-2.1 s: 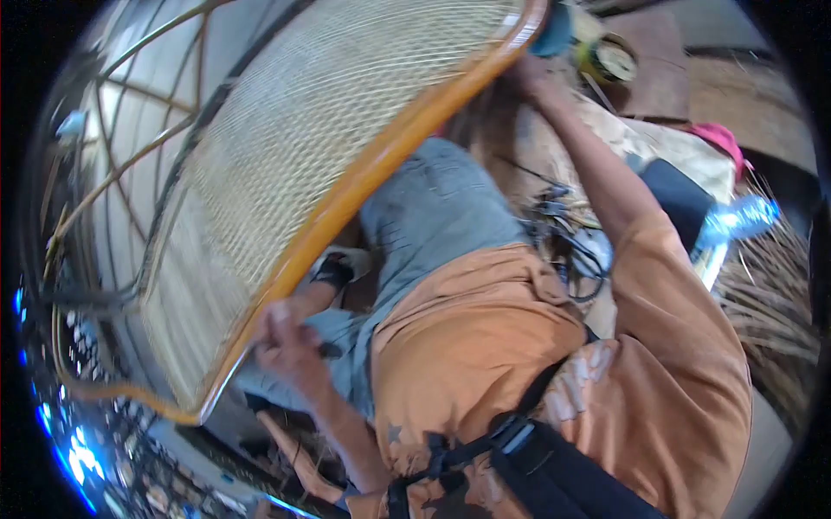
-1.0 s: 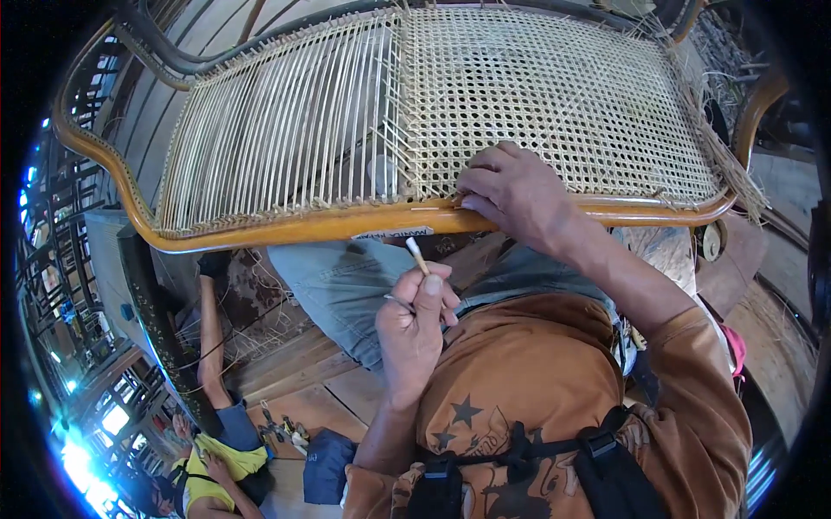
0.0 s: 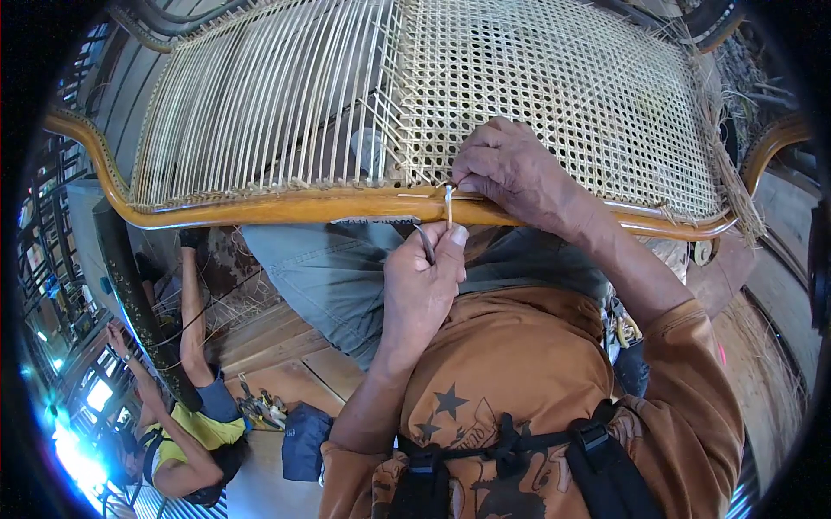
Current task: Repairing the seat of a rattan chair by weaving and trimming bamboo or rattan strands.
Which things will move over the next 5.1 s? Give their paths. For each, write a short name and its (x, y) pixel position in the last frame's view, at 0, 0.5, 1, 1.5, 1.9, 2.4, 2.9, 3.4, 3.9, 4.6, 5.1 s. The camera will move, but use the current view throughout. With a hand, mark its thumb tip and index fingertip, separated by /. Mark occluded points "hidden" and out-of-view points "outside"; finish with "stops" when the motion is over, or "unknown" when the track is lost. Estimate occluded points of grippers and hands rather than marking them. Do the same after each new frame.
small wooden stick with white tip: (449, 208) (418, 244) (401, 245) (394, 247) (376, 250) (386, 244) (390, 241) (381, 243) (381, 242) (386, 236) (380, 240)
knife with black wrapped handle: (427, 249) (394, 298) (383, 298) (375, 302) (359, 304) (367, 300) stops
left hand: (458, 230)/(465, 239) (427, 272)/(436, 273) (410, 273)/(420, 269) (403, 278)/(412, 273) (384, 276)/(397, 270) (396, 272)/(407, 265) (399, 266)/(410, 262) (393, 266)/(404, 263) stops
right hand: (462, 187)/(460, 177) (476, 180)/(474, 171) (486, 178)/(476, 170) (480, 172)/(481, 170) (481, 178)/(474, 163) (479, 182)/(475, 175) (476, 188)/(466, 179) (467, 173)/(484, 170) (462, 173)/(473, 169) (455, 178)/(461, 175) (448, 170)/(449, 162)

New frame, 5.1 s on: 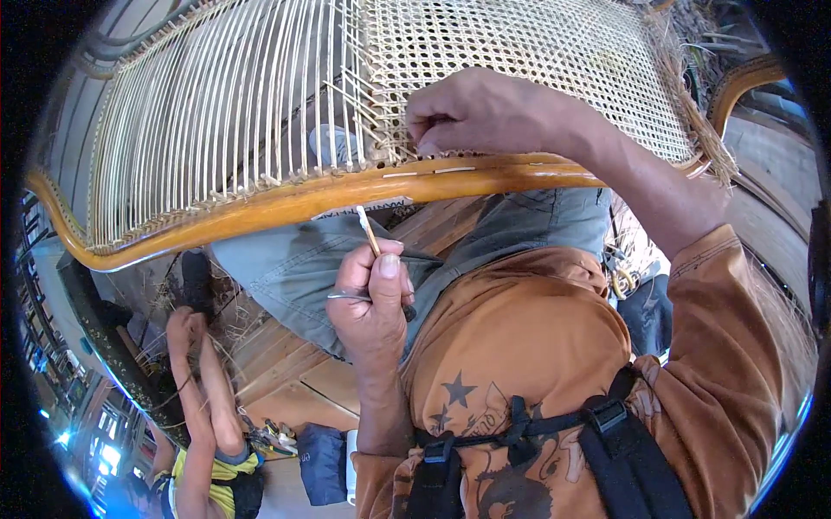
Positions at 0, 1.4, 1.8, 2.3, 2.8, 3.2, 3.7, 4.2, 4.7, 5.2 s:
small wooden stick with white tip: (369, 231) (380, 225) (379, 226) (377, 228) (380, 226) (380, 227) (379, 228) (380, 226) (380, 223) (458, 219)
knife with black wrapped handle: (364, 298) (370, 290) (371, 292) (369, 296) (370, 292) (368, 294) (369, 293) (371, 293) (371, 290) (411, 280)
left hand: (386, 253)/(394, 250) (398, 250)/(404, 243) (398, 249)/(404, 243) (395, 250)/(401, 246) (396, 250)/(403, 244) (397, 252)/(402, 245) (398, 252)/(403, 242) (398, 249)/(405, 243) (400, 245)/(403, 236) (459, 246)/(474, 229)
right hand: (432, 142)/(431, 134) (455, 165)/(434, 143) (462, 165)/(444, 147) (456, 163)/(449, 152) (458, 164)/(440, 148) (456, 164)/(448, 153) (453, 158)/(442, 145) (433, 153)/(443, 140) (434, 152)/(439, 137) (536, 219)/(522, 213)

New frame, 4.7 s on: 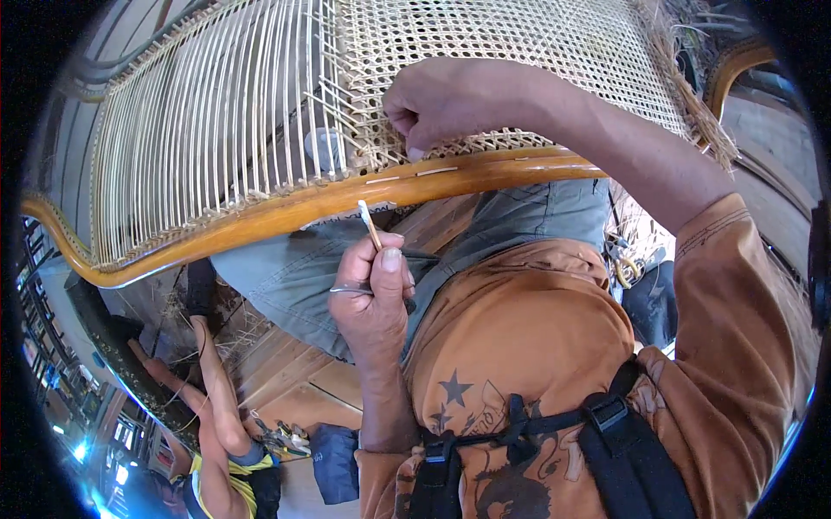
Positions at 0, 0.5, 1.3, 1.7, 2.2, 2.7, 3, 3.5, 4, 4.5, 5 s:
small wooden stick with white tip: (370, 226) (444, 218) (590, 148) (613, 137) (638, 149) stops
knife with black wrapped handle: (365, 292) (406, 284) (543, 187) (567, 199) (595, 216) (592, 177) (598, 174) (597, 172) (594, 201) (596, 194) (598, 191)
left hand: (390, 247)/(393, 237) (446, 245)/(460, 227) (540, 171)/(533, 147) (521, 166)/(514, 172) (618, 219)/(600, 198) (529, 118)/(494, 101) (530, 122)/(498, 98) (529, 120)/(495, 95) (519, 147)/(515, 128) (509, 136)/(530, 123) (512, 143)/(523, 136)
right hand: (420, 152)/(424, 136) (523, 214)/(510, 207) (638, 204)/(632, 201) (618, 162)/(621, 156) (606, 242)/(566, 233) (594, 172)/(588, 218) (595, 169)/(597, 219) (601, 187)/(592, 183) (585, 223)/(582, 208) (587, 212)/(580, 198) (588, 210)/(582, 193)

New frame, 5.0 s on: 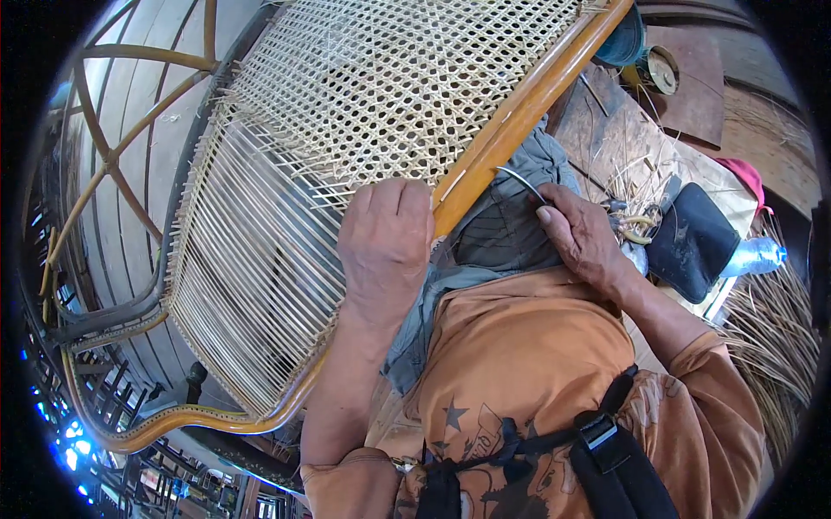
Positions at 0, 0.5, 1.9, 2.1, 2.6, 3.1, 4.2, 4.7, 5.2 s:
knife with black wrapped handle: (539, 196) (511, 190) (532, 203) (521, 230) (554, 253) (582, 128) stops
scissors with black loop handles: hidden hidden hidden hidden hidden (601, 238) (532, 239) (534, 236) (544, 240)
left hand: (420, 207)/(424, 196) (429, 174)/(417, 174) (434, 190)/(428, 174) (428, 185)/(427, 175) (414, 187)/(412, 175) (418, 190)/(408, 196) (403, 198)/(397, 187) (400, 201)/(399, 190) (420, 187)/(420, 175)
right hand: (541, 217)/(535, 196) (523, 213)/(512, 183) (534, 230)/(522, 205) (534, 259)/(523, 222) (579, 253)/(578, 224) (592, 256)/(592, 239) (473, 234)/(513, 244) (470, 239)/(499, 235) (480, 207)/(520, 254)

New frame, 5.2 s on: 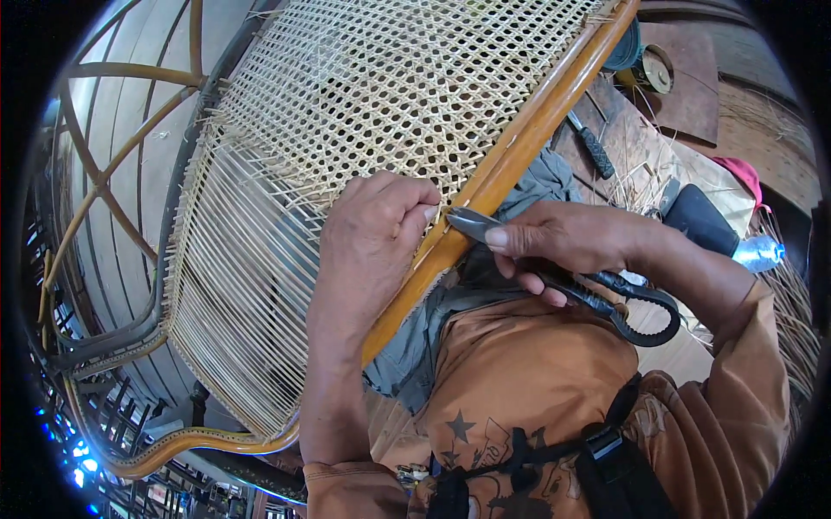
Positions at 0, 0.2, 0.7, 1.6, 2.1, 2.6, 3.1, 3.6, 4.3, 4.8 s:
knife with black wrapped handle: (587, 138) (587, 138) (587, 138) (587, 138) (587, 138) (587, 138) (584, 138) (595, 203) (496, 231) (492, 225)
scissors with black loop handles: (552, 269) (548, 255) (542, 250) (620, 260) (616, 265) (610, 254) (611, 270) (611, 270) hidden hidden
left hand: (421, 213)/(421, 199) (428, 216)/(426, 206) (433, 210)/(425, 198) (422, 217)/(429, 206) (411, 204)/(398, 199) (412, 191)/(383, 196) (405, 210)/(403, 201) (415, 215)/(417, 203) stops
right hand: (486, 235)/(527, 279) (479, 229)/(518, 270) (472, 215)/(510, 264) (593, 233)/(603, 251) (593, 246)/(601, 247) (606, 266)/(609, 236) (596, 165)/(604, 146) (609, 230)/(608, 202) (521, 248)/(511, 218) (520, 232)/(500, 216)

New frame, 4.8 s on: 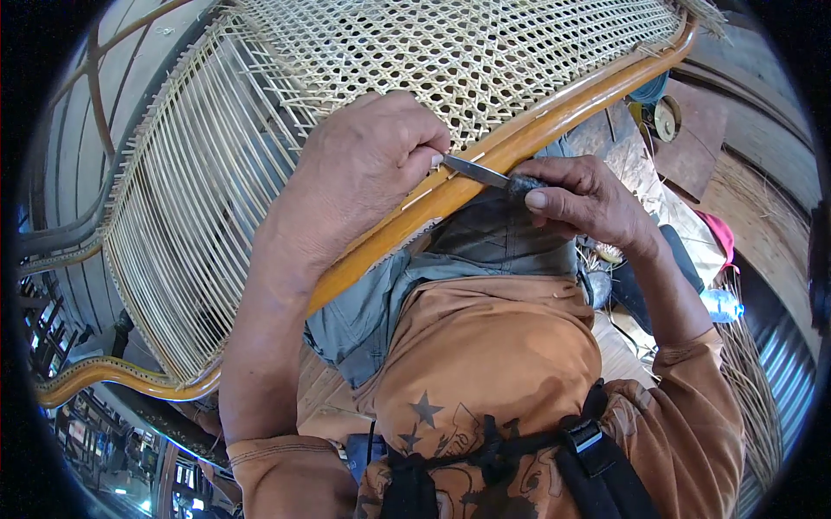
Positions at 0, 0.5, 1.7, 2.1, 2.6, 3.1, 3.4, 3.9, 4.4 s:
knife with black wrapped handle: (504, 182) (512, 187) (586, 112) (562, 69) (516, 80) (529, 190) (515, 185) (504, 171) (535, 158)
left hand: (425, 154)/(427, 144) (431, 157)/(430, 147) (419, 117)/(395, 62) (338, 97)/(331, 77) (386, 106)/(367, 55) (432, 142)/(418, 59) (435, 145)/(418, 60) (436, 137)/(421, 56) (427, 132)/(417, 56)
right hand: (530, 198)/(505, 182) (541, 205)/(519, 194) (587, 135)/(567, 105) (461, 126)/(454, 68) (472, 135)/(470, 99) (529, 213)/(537, 193) (516, 207)/(514, 178) (526, 184)/(551, 185) (552, 182)/(559, 158)

